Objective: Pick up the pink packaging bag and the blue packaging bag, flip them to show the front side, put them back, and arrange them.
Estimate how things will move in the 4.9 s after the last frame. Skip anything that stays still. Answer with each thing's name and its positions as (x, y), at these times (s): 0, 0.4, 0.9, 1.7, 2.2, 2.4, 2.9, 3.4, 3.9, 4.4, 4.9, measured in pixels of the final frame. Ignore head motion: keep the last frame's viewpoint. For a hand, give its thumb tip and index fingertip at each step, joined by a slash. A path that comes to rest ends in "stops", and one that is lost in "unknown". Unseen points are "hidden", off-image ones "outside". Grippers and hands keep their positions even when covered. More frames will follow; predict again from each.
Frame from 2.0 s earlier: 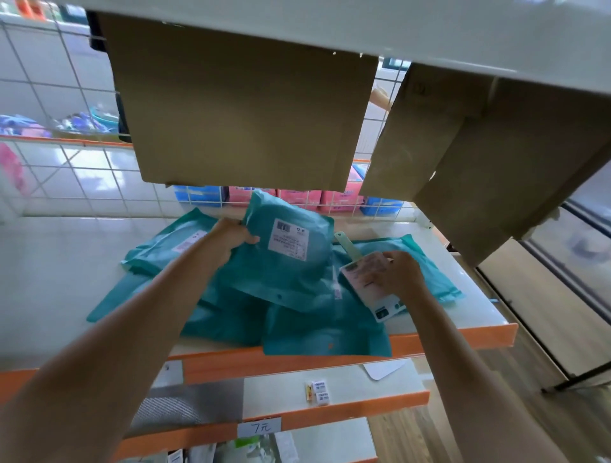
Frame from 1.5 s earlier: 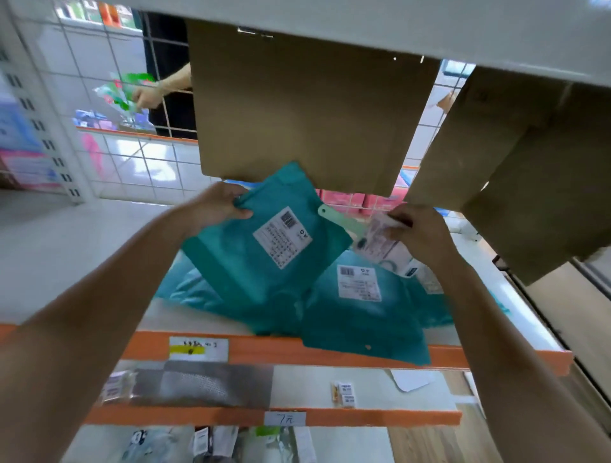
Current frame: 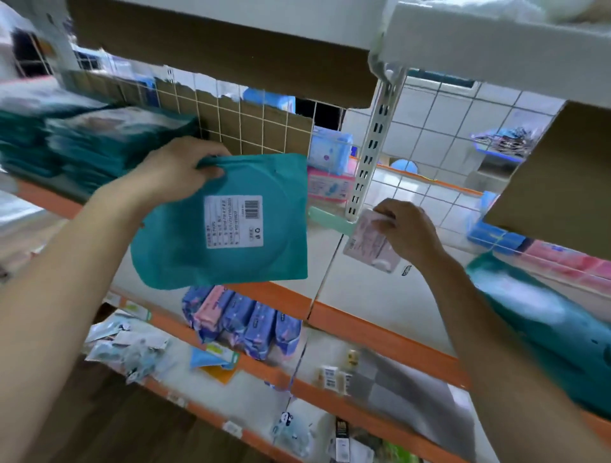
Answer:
teal packaging bag with cartoon front: (224, 221) (213, 193) (168, 152) (146, 138) (103, 116) (77, 109) (36, 73) (65, 91) (96, 85) (87, 73) (82, 70)
pink-backed packet with green hand mirror: (368, 241) (329, 211) (271, 208) (250, 208) (217, 194) stops
left hand: (225, 167)/(235, 168) (216, 139)/(225, 137) (172, 98)/(186, 93) (146, 86)/(162, 85) (100, 64)/(113, 65) (81, 59)/(94, 62) (35, 32)/(51, 28) (52, 55)/(58, 33) (82, 118)/(90, 95) (63, 55)/(81, 49) (56, 46)/(58, 8)
right hand: (378, 220)/(372, 218) (340, 195)/(335, 197) (289, 196)/(289, 196) (264, 186)/(279, 173) (215, 154)/(229, 132) (193, 145)/(210, 125) (56, 65)/(114, 96) (81, 99)/(119, 107) (119, 100)/(131, 102) (133, 105)/(166, 82) (127, 90)/(149, 94)

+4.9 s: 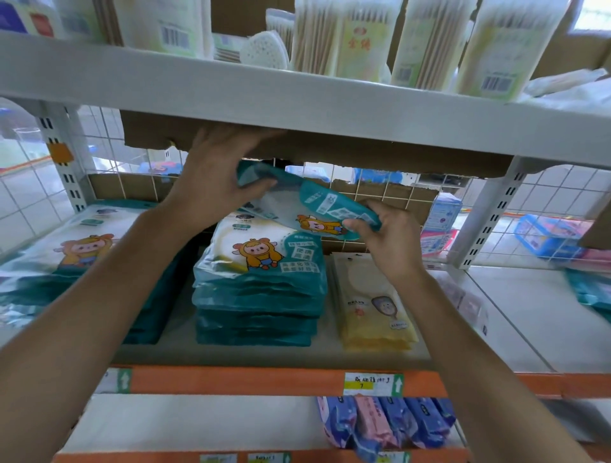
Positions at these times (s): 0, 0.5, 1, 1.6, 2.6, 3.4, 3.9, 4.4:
teal packaging bag with cartoon front: (304, 202) (290, 189) (258, 212) (261, 241) (266, 243) (271, 243) (258, 241) (258, 241)
left hand: (275, 179)/(276, 131) (253, 216)/(235, 194) (213, 262)/(229, 235) (218, 222)/(214, 206) (234, 229)/(224, 210) (244, 227)/(232, 203) (323, 256)/(318, 216) (427, 274)/(422, 236)
right hand: (346, 212)/(354, 208) (355, 198)/(359, 187) (336, 223)/(337, 210) (314, 256)/(311, 242) (299, 255)/(308, 247) (332, 240)/(331, 242) (379, 298)/(399, 266) (444, 302)/(455, 272)

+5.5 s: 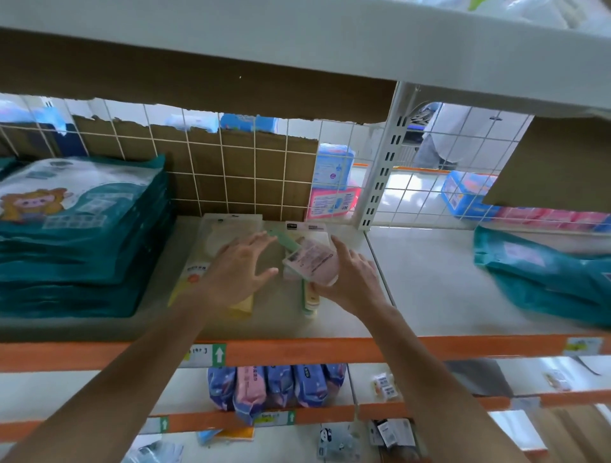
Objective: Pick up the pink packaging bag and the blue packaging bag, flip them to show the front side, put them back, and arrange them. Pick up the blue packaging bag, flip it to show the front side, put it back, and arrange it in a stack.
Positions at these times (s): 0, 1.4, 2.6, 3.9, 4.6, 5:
pink-backed packet with green hand mirror: (311, 260) (315, 211) (305, 252) (320, 249) (302, 249) (302, 249)
left hand: (279, 267)/(277, 227) (287, 232)/(291, 228) (299, 254)/(285, 244) (343, 250)/(324, 215) (473, 298)/(462, 260) (553, 316)/(532, 278)
right hand: (309, 282)/(332, 230) (360, 262)/(364, 239) (342, 278)/(351, 254) (360, 272)/(372, 247) (492, 306)/(508, 278) (562, 318)/(569, 288)

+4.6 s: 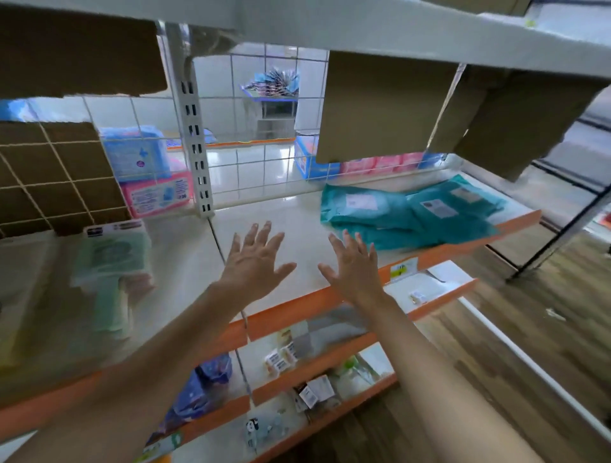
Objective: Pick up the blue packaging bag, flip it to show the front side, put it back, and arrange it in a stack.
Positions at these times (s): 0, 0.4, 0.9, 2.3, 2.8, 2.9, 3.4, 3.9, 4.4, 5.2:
teal packaging bag with white label: (368, 208) (368, 208) (368, 208) (360, 217) (357, 217) (358, 214) (354, 206) (365, 200) (360, 219) (127, 359)
teal packaging bag with cartoon front: (447, 218) (447, 218) (447, 218) (432, 229) (432, 231) (432, 230) (437, 217) (444, 172) (425, 176) (315, 237)
left hand: (294, 259)/(282, 224) (368, 254)/(351, 224) (379, 228)/(365, 202) (399, 210)/(375, 190) (387, 212)/(369, 188) (389, 210)/(370, 183) (384, 187)/(372, 174) (395, 166)/(386, 161) (404, 178)/(374, 170) (189, 274)/(172, 260)
right hand: (319, 260)/(331, 230) (380, 252)/(384, 224) (394, 229)/(397, 203) (423, 209)/(413, 190) (421, 212)/(411, 194) (422, 213)/(414, 196) (431, 189)/(428, 181) (444, 150)/(442, 143) (420, 153)/(418, 143) (300, 196)/(306, 182)

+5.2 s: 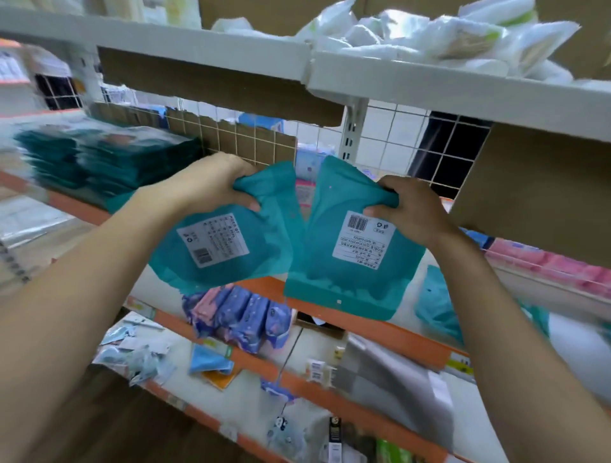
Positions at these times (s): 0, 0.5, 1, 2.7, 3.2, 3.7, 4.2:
teal packaging bag with white label: (220, 237) (169, 219) (151, 194) hidden hidden (37, 120) (37, 120)
teal packaging bag with cartoon front: (355, 243) (284, 215) (244, 190) (105, 146) (87, 147) (115, 148) (94, 124)
left hand: (260, 209)/(258, 197) (198, 189)/(200, 178) (166, 159)/(169, 153) unknown
right hand: (362, 209)/(372, 201) (280, 177)/(285, 175) (237, 149)/(242, 151) (107, 105)/(119, 111) (97, 109)/(104, 112) (130, 109)/(130, 117) (128, 109)/(131, 115)

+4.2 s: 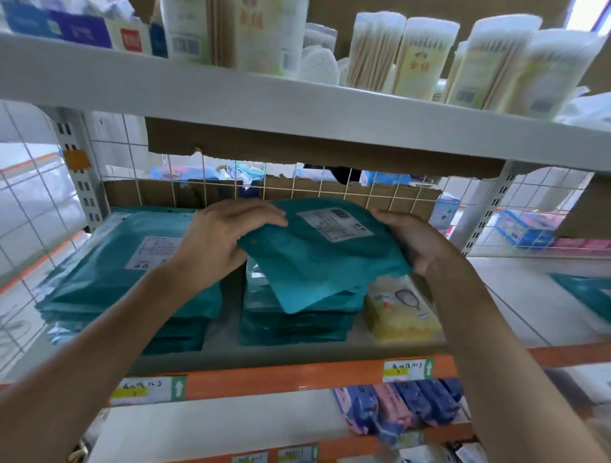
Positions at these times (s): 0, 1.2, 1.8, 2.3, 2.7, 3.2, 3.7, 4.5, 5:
teal packaging bag with cartoon front: (325, 250) (263, 282) (324, 299) (328, 260) (308, 218) (303, 235) stops
left hand: (270, 241)/(287, 216) (208, 211)/(227, 197) (272, 245)/(262, 193) (286, 275)/(265, 222) (266, 228)/(269, 202) (287, 241)/(270, 219) (290, 243)/(266, 214) (272, 259)/(261, 225) (179, 301)/(166, 252)
right hand: (364, 212)/(352, 219) (334, 376)/(320, 320) (373, 340)/(365, 327) (371, 298)/(373, 279) (346, 240)/(347, 226) (342, 252)/(346, 243) (342, 248)/(353, 233) (352, 253)/(358, 231) (223, 304)/(240, 244)

